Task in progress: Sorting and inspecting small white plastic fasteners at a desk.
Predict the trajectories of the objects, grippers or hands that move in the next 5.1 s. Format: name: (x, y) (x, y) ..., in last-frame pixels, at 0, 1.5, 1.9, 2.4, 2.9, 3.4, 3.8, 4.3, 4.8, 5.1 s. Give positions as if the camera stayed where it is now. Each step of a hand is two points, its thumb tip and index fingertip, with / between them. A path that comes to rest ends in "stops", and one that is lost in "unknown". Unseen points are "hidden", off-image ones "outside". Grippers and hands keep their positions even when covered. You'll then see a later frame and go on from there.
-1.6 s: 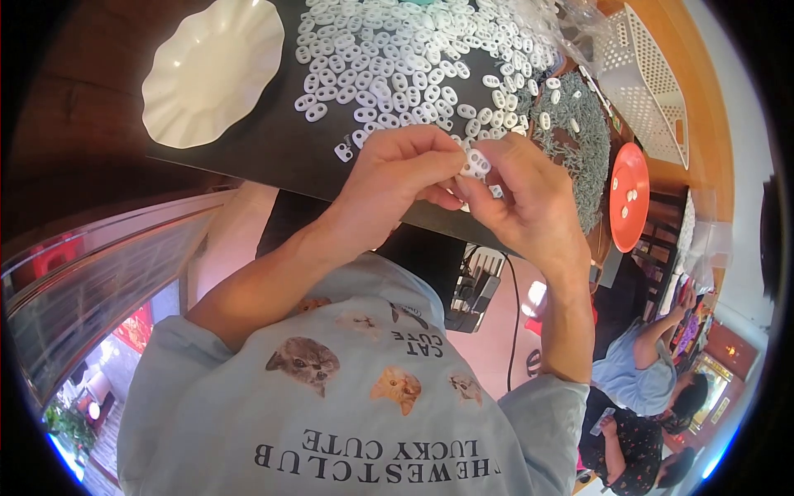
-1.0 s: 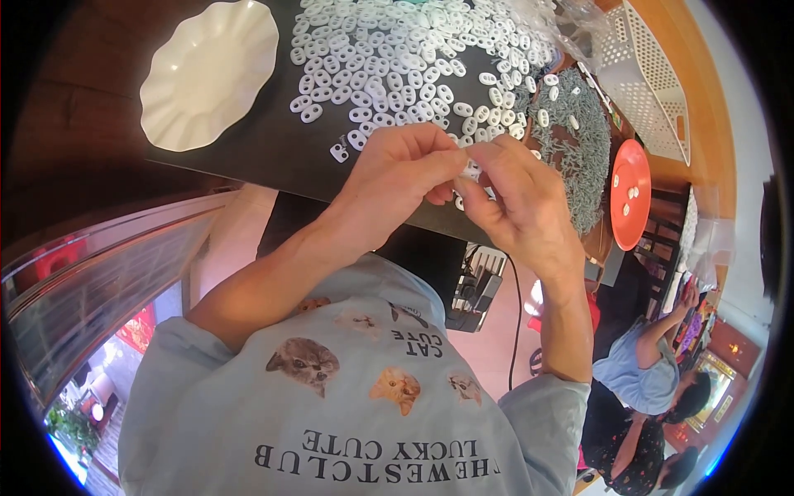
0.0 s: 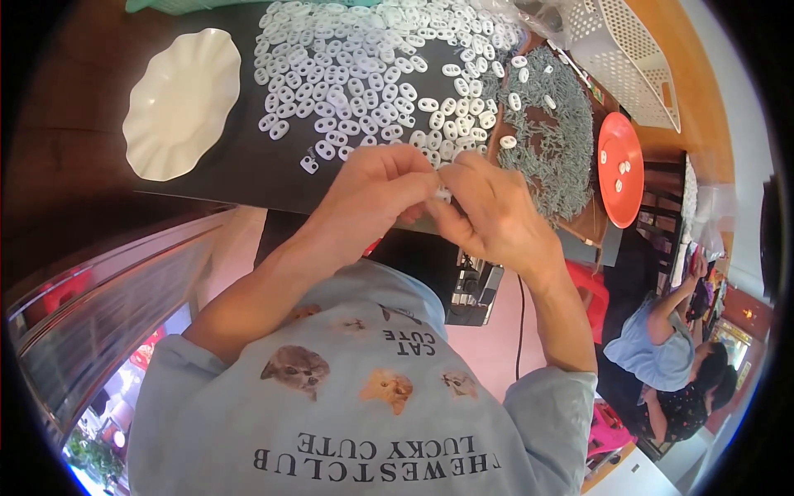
white plastic cord fastener: (443, 193) (446, 211) (455, 205) hidden hidden hidden hidden hidden hidden hidden
left hand: (435, 179)/(437, 192) (440, 195)/(436, 211) (447, 191)/(443, 207) (425, 153)/(420, 156) (404, 178)/(402, 175) (402, 181)/(401, 177) (404, 181)/(405, 172) (415, 135)/(424, 112) (419, 133)/(427, 144) (422, 151)/(427, 156)
right hand: (441, 203)/(447, 182) (448, 225)/(454, 192) (444, 215)/(458, 194) (532, 10)/(537, 13) (433, 71)/(431, 59) (431, 63)/(433, 54) (432, 63)/(433, 56) (440, 126)/(431, 92) (438, 148)/(441, 145) (443, 154)/(446, 152)

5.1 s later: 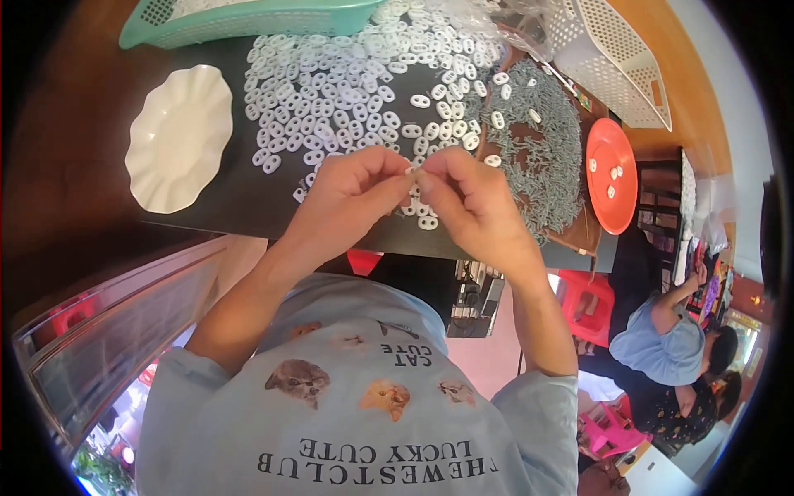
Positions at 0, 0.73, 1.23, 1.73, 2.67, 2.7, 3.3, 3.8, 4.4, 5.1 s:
white plastic fastener insert: (412, 170) (403, 172) hidden hidden (400, 164) (402, 165) (409, 169) (410, 168) (411, 172) (373, 163)
left hand: (405, 180)/(411, 183) (401, 185)/(403, 188) (397, 187)/(397, 197) (393, 185)/(396, 191) (385, 154)/(404, 162) (386, 155)/(404, 162) (401, 180)/(409, 185) (401, 178)/(410, 191) (402, 179)/(413, 190) (369, 170)/(377, 180)
right hand: (426, 180)/(428, 178) (526, 143)/(526, 138) (542, 151)/(544, 145) (536, 143)/(537, 139) (429, 163)/(427, 156) (429, 163)/(429, 156) (421, 169)/(430, 169) (425, 172)/(436, 172) (421, 171)/(434, 179) (420, 131)/(424, 131)

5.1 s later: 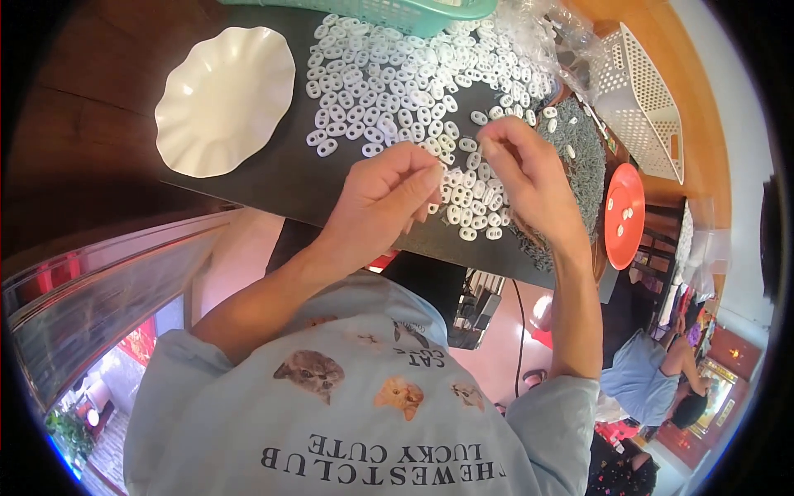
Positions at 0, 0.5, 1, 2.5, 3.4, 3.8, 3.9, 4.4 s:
white plastic fastener insert: (442, 169) (437, 177) (432, 168) (458, 179) (458, 179) stops
left hand: (438, 174)/(441, 185) (431, 179)/(434, 190) (424, 175)/(430, 182) (455, 188)/(456, 197) stops
right hand: (484, 147)/(485, 147) (466, 114)/(470, 106) (464, 118)/(468, 111) (482, 175)/(480, 181) stops

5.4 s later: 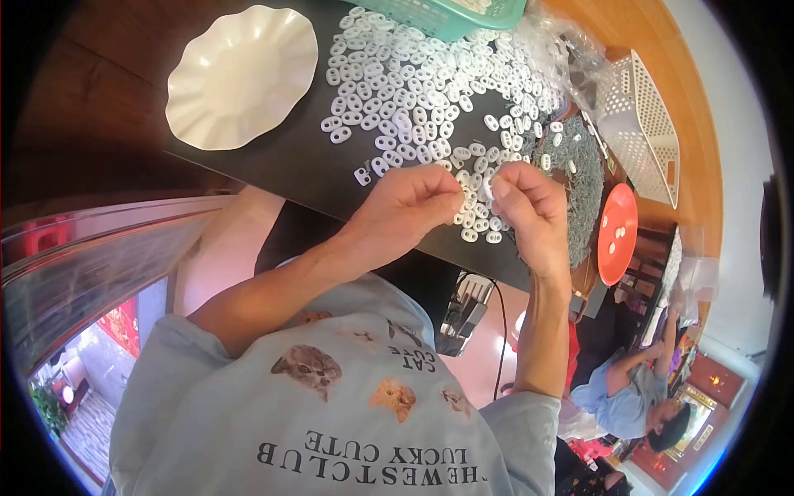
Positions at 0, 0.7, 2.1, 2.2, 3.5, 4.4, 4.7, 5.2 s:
white plastic fastener insert: (464, 190) (465, 193) (471, 205) (473, 205) (473, 212) (478, 234) (483, 239) (489, 220)
white plastic fastener shell: (488, 188) (480, 192) (468, 213) (467, 213) (467, 220) (477, 239) (477, 244) (480, 228)
left hand: (462, 201)/(460, 212) (464, 199)/(462, 211) (465, 198)/(460, 215) (466, 197)/(460, 215) (466, 200)/(459, 218) (472, 224)/(459, 242) (480, 225)/(469, 247) (481, 217)/(463, 236)
right hand: (497, 186)/(492, 191) (487, 190)/(483, 197) (460, 223)/(477, 206) (461, 223)/(479, 208) (462, 223)/(479, 198) (457, 246)/(483, 225) (456, 253)/(486, 236) (482, 240)/(475, 236)

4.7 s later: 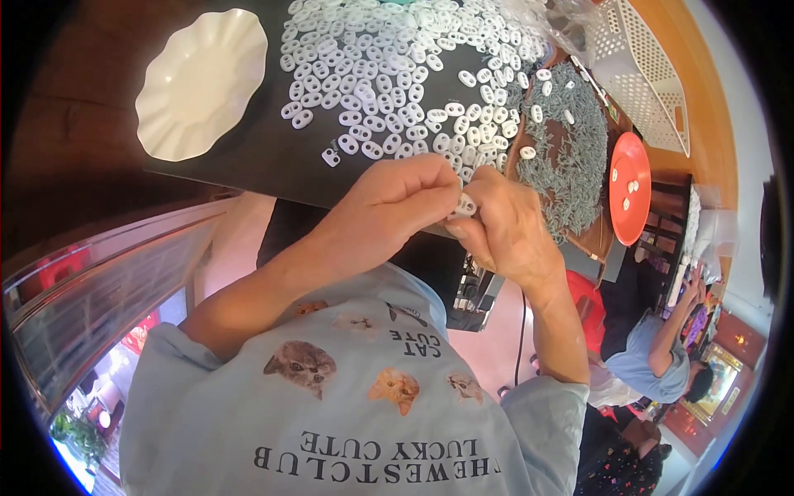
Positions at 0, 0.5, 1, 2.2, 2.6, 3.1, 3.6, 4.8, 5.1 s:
white plastic fastener insert: (466, 205) (470, 182) (460, 168) (451, 161) (452, 169) (456, 186) (460, 215) (452, 191) (452, 192)
white plastic fastener shell: (460, 211) (460, 193) (455, 180) (448, 184) (445, 184) (450, 200) (452, 227) (443, 204) (443, 205)
left hand: (456, 188)/(449, 216) (457, 179)/(442, 204) (445, 164)/(446, 192) (434, 155)/(434, 189) (439, 163)/(439, 197) (444, 172)/(432, 210) (451, 202)/(434, 229) (438, 184)/(433, 208) (442, 185)/(432, 209)
right hand: (441, 224)/(472, 201) (464, 206)/(458, 202) (465, 191)/(452, 188) (464, 186)/(447, 193) (461, 186)/(447, 196) (434, 211)/(461, 166) (428, 251)/(455, 189) (453, 220)/(444, 217) (453, 219)/(442, 219)

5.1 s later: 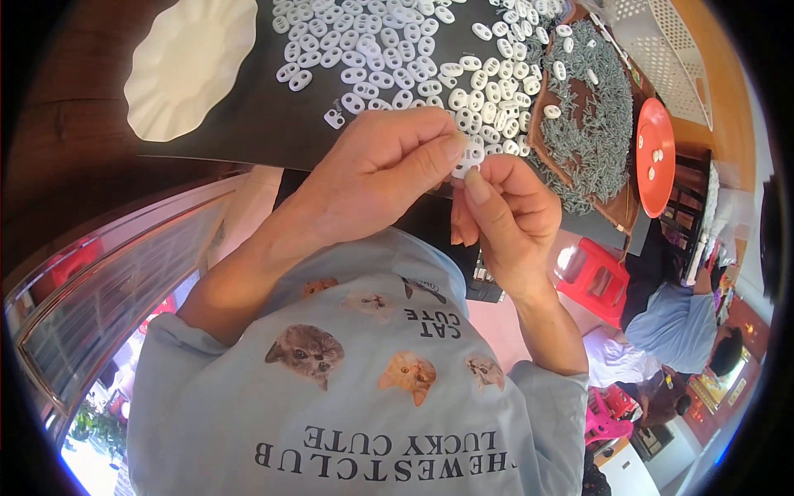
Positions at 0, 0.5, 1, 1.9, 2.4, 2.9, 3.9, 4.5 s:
white plastic fastener insert: (473, 153) (473, 171) (484, 214) (472, 171) hidden hidden hidden hidden
white plastic fastener shell: (463, 167) (469, 183) (486, 218) (469, 180) (540, 172) (609, 169) hidden (671, 134)
left hand: (461, 144)/(450, 172) (463, 149)/(447, 191) (475, 193)/(470, 223) (459, 163)/(433, 188) (473, 156)/(450, 182) (510, 161)/(509, 169) (442, 145)/(443, 134) (420, 148)/(425, 131)
right hand: (474, 183)/(462, 183) (446, 193)/(477, 155) (452, 227)/(480, 193) (489, 188)/(473, 174) (564, 168)/(549, 170) (625, 169)/(607, 176) (659, 140)/(655, 158) (472, 36)/(462, 17)

